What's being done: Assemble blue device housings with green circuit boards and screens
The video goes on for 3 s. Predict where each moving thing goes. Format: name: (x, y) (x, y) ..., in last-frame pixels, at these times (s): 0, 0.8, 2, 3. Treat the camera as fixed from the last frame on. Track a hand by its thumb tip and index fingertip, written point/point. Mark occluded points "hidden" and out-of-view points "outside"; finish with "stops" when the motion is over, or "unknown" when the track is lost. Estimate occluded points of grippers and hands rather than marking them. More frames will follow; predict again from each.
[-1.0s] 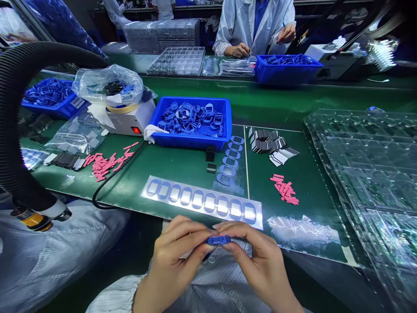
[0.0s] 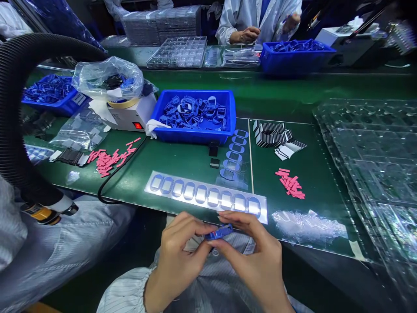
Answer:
blue device housing: (219, 232) (216, 236) (219, 228) (228, 232)
left hand: (211, 232)/(214, 236) (217, 242)/(209, 242) (218, 230)/(218, 228) (225, 248)/(215, 213)
right hand: (211, 235)/(225, 219) (227, 235)/(224, 238) (218, 227)/(223, 224) (238, 234)/(236, 223)

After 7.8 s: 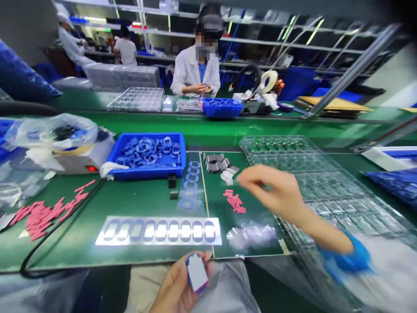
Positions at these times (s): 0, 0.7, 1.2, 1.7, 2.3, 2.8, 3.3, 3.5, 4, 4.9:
blue device housing: hidden (127, 300) (128, 289) (134, 291) (157, 283) (160, 282) (165, 274) (166, 278) (155, 273) (183, 149)
green circuit board: (237, 181) (163, 274) (139, 288) (136, 291) (157, 287) (159, 287) (165, 278) (166, 279) (154, 274) (182, 147)
right hand: (242, 177)/(239, 180) (215, 268)/(201, 252) (205, 291)/(191, 264) (205, 292)/(189, 269) (207, 279)/(204, 273) (208, 280)/(204, 278) (212, 281)/(208, 270) (215, 276)/(209, 266) (213, 289)/(203, 268) (212, 142)/(215, 137)

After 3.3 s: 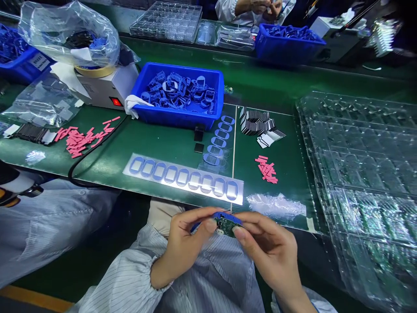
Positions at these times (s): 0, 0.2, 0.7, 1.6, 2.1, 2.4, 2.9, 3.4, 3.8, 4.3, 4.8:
small dark screen: (199, 148) (199, 148) (199, 148) (199, 148) (199, 148) (199, 150) (209, 223) (215, 221) (223, 225) (224, 214) (215, 210)
left hand: (218, 223)/(225, 211) (227, 241)/(226, 211) (230, 240)/(227, 217) (176, 173)/(180, 172) (176, 174)/(181, 172) (176, 175)/(182, 174) (195, 223)/(216, 224) (211, 230)/(221, 214) (223, 238)/(230, 220) (223, 221)/(224, 207) (216, 209)/(223, 206)
right hand: (236, 230)/(233, 221) (241, 228)/(236, 218) (234, 237)/(231, 218) (258, 92)/(263, 84) (216, 123)/(221, 124) (194, 152)/(201, 148) (200, 225)/(198, 229) (230, 220)/(224, 223) (238, 220)/(233, 224) (260, 234)/(256, 238) (255, 219)/(255, 203)

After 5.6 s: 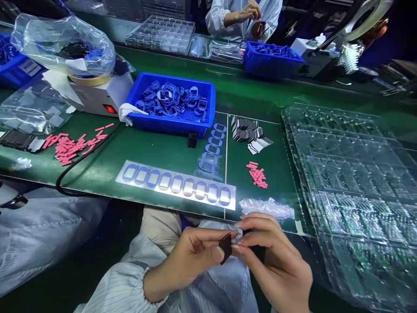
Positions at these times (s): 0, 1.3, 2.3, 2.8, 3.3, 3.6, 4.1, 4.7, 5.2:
small dark screen: (225, 248) (229, 244) (221, 233) (234, 239) (268, 181) (268, 183) (279, 192) (249, 232) (227, 232)
blue device housing: hidden hidden hidden hidden hidden hidden (216, 145) (220, 224) (229, 232)
left hand: (224, 255)/(237, 237) (233, 256)/(238, 234) (221, 242)/(217, 200) (210, 226)/(235, 220) (182, 102)/(177, 101) (181, 101)/(177, 100) (211, 145)/(207, 148) (226, 245)/(237, 208) (224, 248)/(234, 218)
right hand: (237, 245)/(241, 247) (243, 242)/(237, 249) (249, 232)/(242, 215) (244, 241)/(236, 221) (272, 189)/(269, 184) (272, 189)/(267, 183) (283, 199)/(279, 190) (258, 257)/(257, 224) (241, 264)/(250, 211)

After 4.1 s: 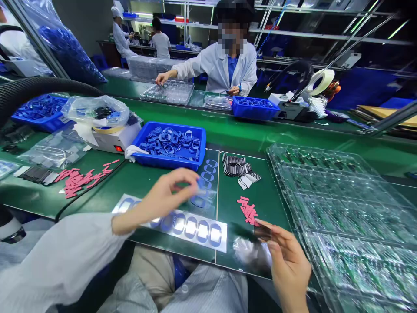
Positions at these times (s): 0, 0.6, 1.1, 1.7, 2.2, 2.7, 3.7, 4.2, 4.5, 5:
small dark screen: (263, 233) (226, 276) (205, 275) (193, 260) (169, 252) (176, 268) (195, 290) outside outside (205, 300)
blue device housing: (201, 184) (197, 265) (205, 275) (193, 260) (169, 252) (176, 269) (195, 294) outside outside (205, 303)
white backlight panel: hidden hidden hidden hidden (240, 180) (243, 182) (211, 266) (215, 284) (217, 287) (217, 278)
left hand: (196, 185)/(194, 186) (204, 291)/(209, 248) (201, 295)/(204, 258) (185, 265)/(197, 244) (159, 253)/(170, 237) (166, 269)/(180, 249) (181, 278)/(206, 277) (193, 304)/(214, 300) (197, 306)/(216, 303) (198, 283)/(214, 285)
right hand: (269, 240)/(267, 230) (234, 308)/(234, 267) outside/(224, 252) (200, 275)/(203, 252) (238, 189)/(239, 188) (243, 180)/(249, 182) (212, 289)/(217, 252) (209, 298)/(201, 275) (210, 299)/(203, 274) (209, 295)/(206, 263)

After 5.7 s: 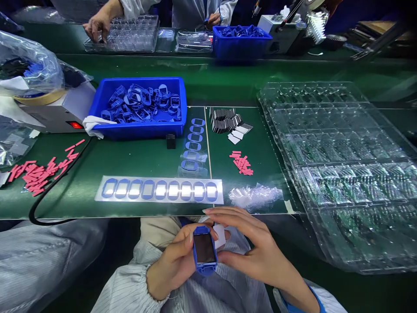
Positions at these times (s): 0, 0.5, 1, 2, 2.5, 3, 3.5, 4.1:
small dark screen: (205, 249) (211, 258) (213, 260) (167, 275) outside (49, 255) (22, 276) (93, 261)
blue device housing: (205, 250) (211, 260) (213, 263) (166, 277) outside (50, 256) (22, 277) (93, 262)
white backlight panel: (219, 236) (225, 241) (226, 237) (193, 240) (35, 266) (65, 251) (46, 271) (109, 271)
left hand: (192, 232)/(212, 240) (200, 245)/(221, 247) (205, 252)/(228, 253) (154, 273)/(183, 257) outside (44, 256)/(48, 250) (18, 278)/(21, 265) (82, 257)/(96, 246)
right hand: (213, 254)/(208, 219) (216, 265)/(213, 221) (227, 247)/(229, 230) (200, 233)/(190, 235) (42, 261)/(43, 258) (60, 251)/(59, 252) (44, 271)/(43, 274) (114, 275)/(121, 256)

